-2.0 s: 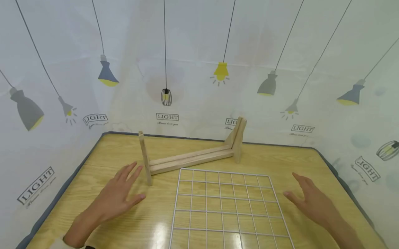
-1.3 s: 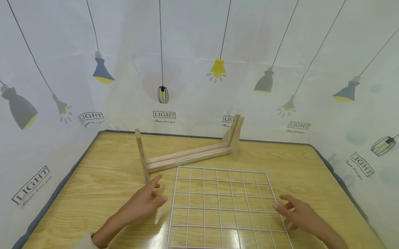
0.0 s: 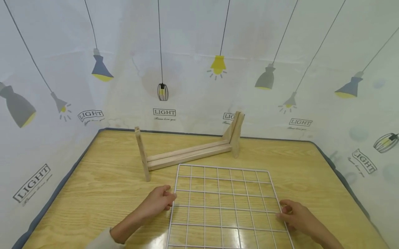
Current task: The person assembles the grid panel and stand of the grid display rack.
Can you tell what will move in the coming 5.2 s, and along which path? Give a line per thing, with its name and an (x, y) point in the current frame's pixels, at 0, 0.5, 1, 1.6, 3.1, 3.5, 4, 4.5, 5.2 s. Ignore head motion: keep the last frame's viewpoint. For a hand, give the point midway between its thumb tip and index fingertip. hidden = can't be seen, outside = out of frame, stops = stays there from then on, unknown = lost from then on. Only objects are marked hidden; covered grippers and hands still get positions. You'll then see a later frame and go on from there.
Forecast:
white wire grid panel: (229, 207) (229, 205) (230, 201) (229, 192) (223, 171) (223, 162) (224, 156) (225, 152) (227, 150)
left hand: (175, 188) (178, 194) (177, 184) (175, 173) (169, 146) (171, 141) (172, 137) (171, 134) (167, 134)
right hand: (275, 204) (276, 202) (277, 198) (277, 184) (275, 157) (277, 151) (280, 146) (283, 143) (282, 140)

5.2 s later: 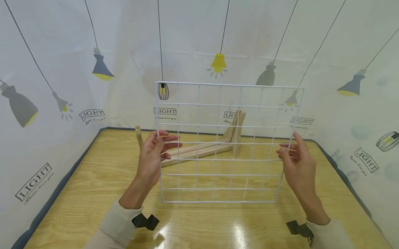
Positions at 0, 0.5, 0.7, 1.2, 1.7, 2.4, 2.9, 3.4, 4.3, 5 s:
white wire grid panel: (227, 149) (227, 148) (228, 148) (231, 146) (234, 145) (235, 145) (237, 144) (240, 143) (245, 139) (252, 136)
left hand: (168, 133) (170, 134) (170, 134) (170, 134) (172, 135) (174, 136) (175, 135) (170, 133) (146, 136) (147, 142)
right hand: (283, 139) (266, 142) (249, 147) (226, 150) (223, 146) (223, 142) (224, 142) (226, 142) (229, 141) (236, 138)

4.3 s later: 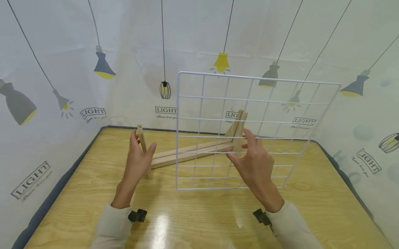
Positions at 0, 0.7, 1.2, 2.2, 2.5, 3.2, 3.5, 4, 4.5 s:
white wire grid panel: (249, 139) (256, 136) (256, 134) (263, 124) (265, 118) (260, 101) (259, 95) (257, 86) (255, 78)
wooden rack stand: (193, 152) (193, 152) (193, 151) (212, 162) (217, 166) (223, 170) stops
left hand: (148, 135) (149, 142) (149, 142) (169, 146) (171, 148) (174, 150) stops
right hand: (232, 140) (239, 138) (239, 136) (243, 130) (244, 125) (241, 109) (240, 104) (238, 97) (239, 90)

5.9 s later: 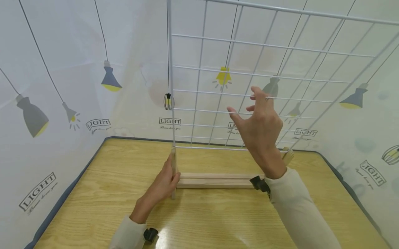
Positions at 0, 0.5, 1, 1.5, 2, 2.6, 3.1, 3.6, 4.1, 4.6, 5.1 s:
white wire grid panel: (258, 88) (257, 90) (252, 94) (250, 99) (248, 103) (247, 108) (246, 109) (244, 113) stops
left hand: (177, 160) (177, 160) (177, 161) (177, 160) (177, 160) (177, 161) (177, 160) (178, 159) (178, 134) (182, 134) (181, 135)
right hand: (239, 99) (237, 100) (234, 104) (234, 107) (233, 109) (231, 113) (231, 115) (229, 117) (229, 117) (228, 118) (235, 119)

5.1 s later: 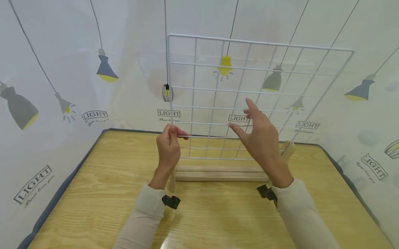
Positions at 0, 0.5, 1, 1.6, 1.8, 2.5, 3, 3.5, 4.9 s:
white wire grid panel: (243, 108) (244, 108) (243, 108) (243, 108) (243, 109) (243, 110) (243, 111) (242, 113) (241, 119)
right hand: (237, 112) (288, 105) (304, 105) (305, 105) (304, 105) (304, 105) (305, 104) (304, 104) (302, 108)

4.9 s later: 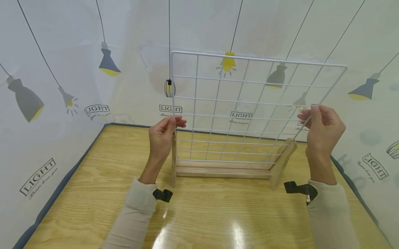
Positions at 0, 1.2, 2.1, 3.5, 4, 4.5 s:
white wire grid panel: (243, 117) (242, 120) (242, 123) (242, 127) stops
right hand: (305, 106) (305, 107) (304, 107) (303, 110) (302, 112) (301, 114)

